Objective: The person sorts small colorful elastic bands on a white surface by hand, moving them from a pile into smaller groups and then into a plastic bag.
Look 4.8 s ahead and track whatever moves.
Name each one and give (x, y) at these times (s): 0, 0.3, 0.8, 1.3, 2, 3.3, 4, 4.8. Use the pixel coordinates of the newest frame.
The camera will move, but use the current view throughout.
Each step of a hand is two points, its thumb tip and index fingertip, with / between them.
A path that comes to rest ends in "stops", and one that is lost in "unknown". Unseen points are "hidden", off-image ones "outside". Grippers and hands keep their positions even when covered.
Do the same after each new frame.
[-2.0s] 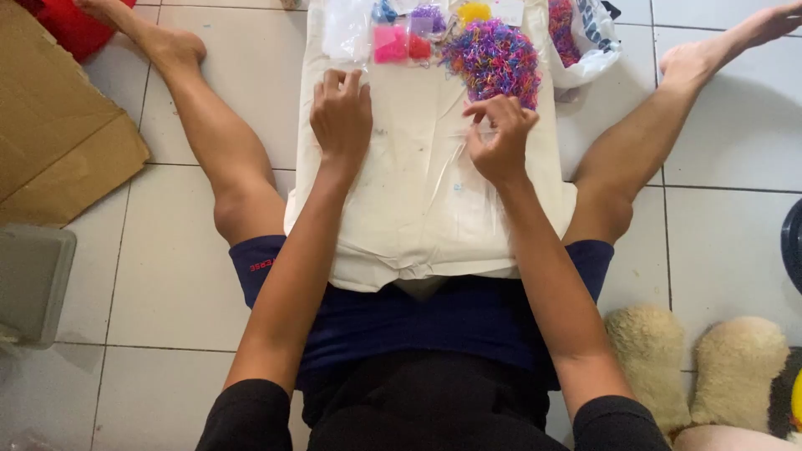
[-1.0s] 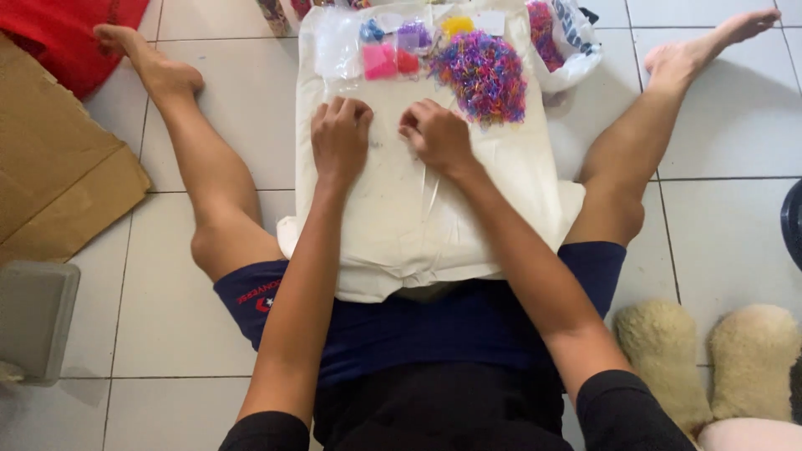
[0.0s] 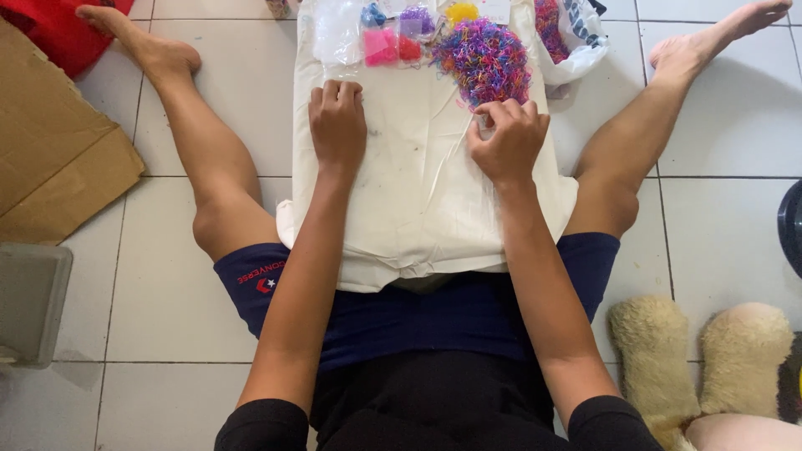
light pink elastic band: (474, 113) (457, 105) (447, 113) (407, 111) (398, 107) (402, 93) stops
left hand: (356, 95)/(357, 92) (351, 95)/(355, 85) (366, 105)/(356, 90) (342, 101)/(344, 104) (351, 110)/(344, 93) (346, 113)/(347, 100) (349, 109)/(344, 88) (381, 128)/(388, 125)
right hand: (479, 118)/(479, 109) (456, 115)/(464, 99) (448, 111)/(454, 111) (403, 113)/(407, 111) (407, 128)/(401, 107) (477, 98)/(478, 97) (443, 107)/(445, 103) (420, 115)/(425, 114)

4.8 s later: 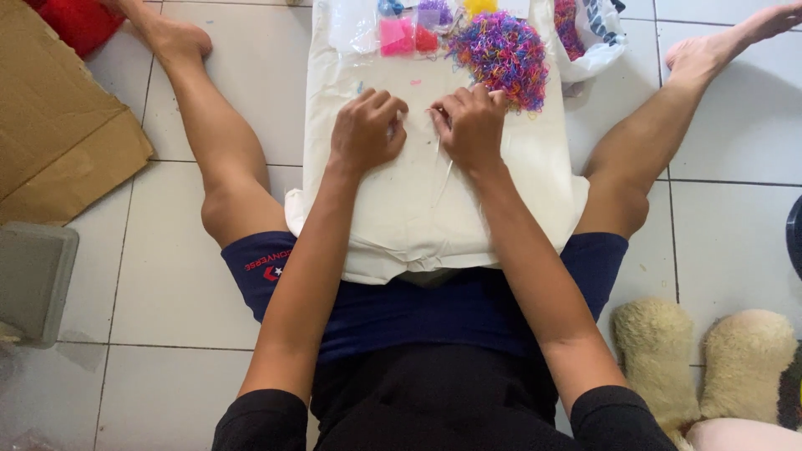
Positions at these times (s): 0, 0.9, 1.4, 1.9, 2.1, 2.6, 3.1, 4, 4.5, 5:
red elastic band: (430, 111) (418, 113) hidden hidden hidden (361, 146) stops
left hand: (392, 118)/(399, 115) (413, 120)/(414, 103) (352, 139)/(353, 141) (355, 146)/(350, 134) (353, 148)/(349, 133) (339, 151)/(336, 120) (404, 135)/(401, 125) (413, 117)/(406, 102) (357, 93)/(359, 95) (350, 89)/(352, 85)
right hand: (432, 106)/(437, 105) (420, 115)/(433, 116) (494, 86)/(487, 80) (486, 102)/(487, 101) (475, 98)/(479, 97) (431, 123)/(433, 118) (410, 131)/(411, 129) (424, 122)/(429, 112) (502, 91)/(494, 82) (475, 96)/(478, 94)

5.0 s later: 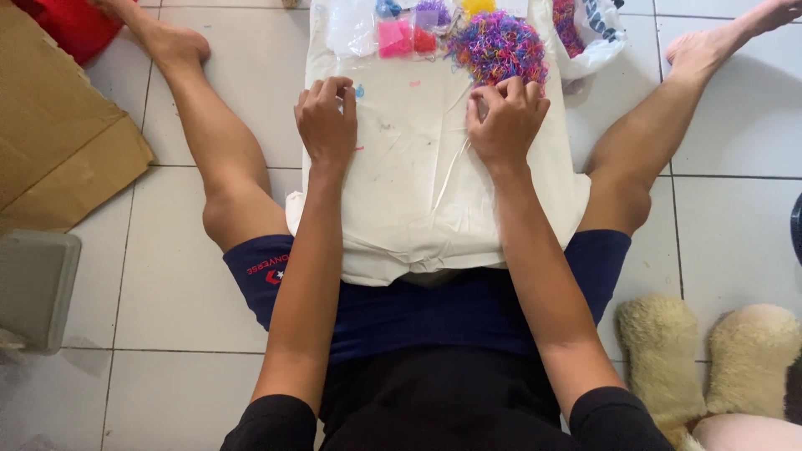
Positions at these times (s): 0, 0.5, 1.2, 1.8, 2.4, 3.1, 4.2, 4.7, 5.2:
purple elastic band: hidden hidden hidden (477, 109) (426, 135) (417, 147) stops
left hand: (348, 91)/(350, 87) (393, 109)/(394, 101) (353, 118)/(353, 124) (341, 146)/(349, 134) (356, 144)/(358, 141) (347, 134)/(348, 111) (380, 105)/(376, 108) (407, 88)/(404, 76) (423, 81)/(421, 86)
right hand: (473, 96)/(476, 94) (438, 108)/(448, 109) (483, 96)/(478, 89) (478, 113)/(477, 106) (426, 140)/(426, 136) (459, 129)/(456, 120) (463, 120)/(460, 114) stops

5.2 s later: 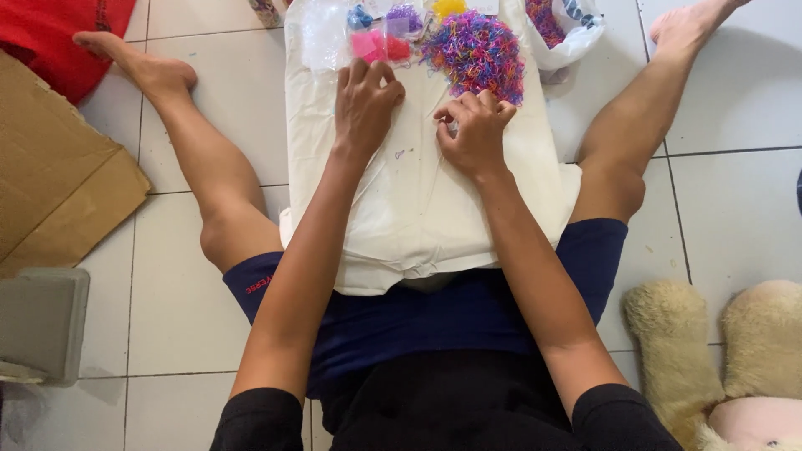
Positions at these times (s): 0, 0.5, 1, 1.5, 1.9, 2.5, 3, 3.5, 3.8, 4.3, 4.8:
left hand: (397, 89)/(396, 94) (350, 120)/(352, 123) (363, 132)/(362, 123) (389, 89)/(379, 61) (389, 87)/(385, 88) (406, 103)/(403, 105) (331, 155)/(333, 154) (342, 149)/(345, 144) (339, 153)/(335, 142) (341, 157)/(336, 146) (337, 162)/(332, 144)
right hand: (443, 120)/(437, 120) (442, 117)/(435, 117) (456, 119)/(451, 111) (455, 114)/(450, 112) (454, 114)/(449, 115) (424, 115)/(421, 108) (435, 120)/(426, 113) (404, 155)/(399, 149) (455, 104)/(440, 95) (455, 109)/(454, 96) (409, 155)/(413, 149)

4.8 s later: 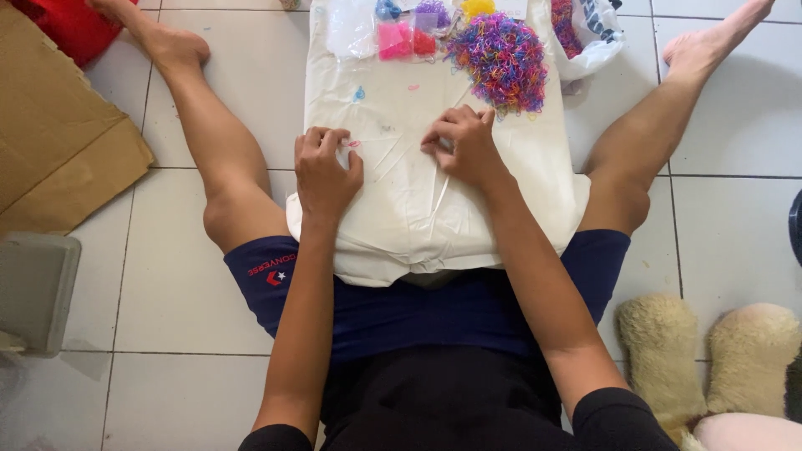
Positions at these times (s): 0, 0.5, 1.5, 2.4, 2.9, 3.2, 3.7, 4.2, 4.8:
purple elastic band: (424, 147) (419, 122) stops
left hand: (351, 150)/(347, 132) (356, 139)/(356, 139) (362, 133)/(356, 120) (355, 147)/(349, 115) (355, 146)/(353, 116) stops
right hand: (423, 150)/(428, 144) (417, 123)/(422, 119) (487, 117)/(491, 120) (467, 76)/(459, 73) (489, 101)/(500, 83) (498, 108)/(514, 108) (489, 123)/(512, 117) (497, 124)/(501, 122) (486, 110)/(487, 114)

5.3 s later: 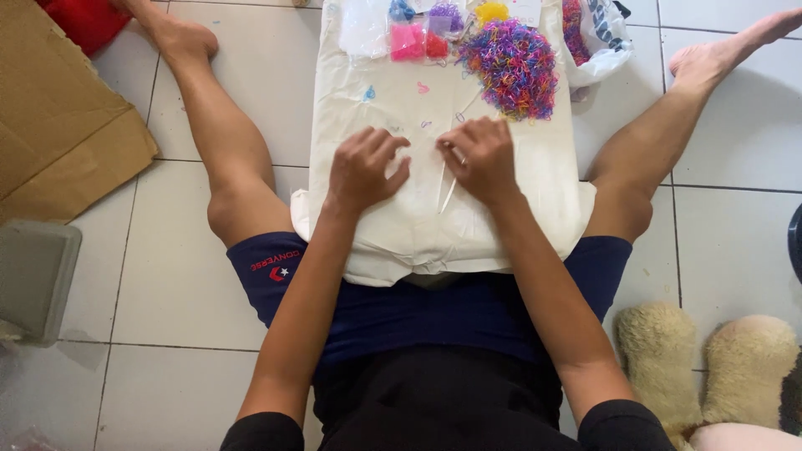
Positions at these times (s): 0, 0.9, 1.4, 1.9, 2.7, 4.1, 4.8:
left hand: (403, 155)/(405, 145) (356, 102)/(359, 103) (355, 94)/(360, 84) (410, 136)/(410, 114) (413, 139)/(416, 106) (420, 147)/(422, 129) (428, 147)/(428, 143)
right hand: (440, 143)/(444, 141) (462, 130)/(464, 109) (459, 122)/(463, 121) (429, 131)/(429, 123) (496, 119)/(511, 119) (447, 147)/(451, 129) (434, 144)/(432, 143)

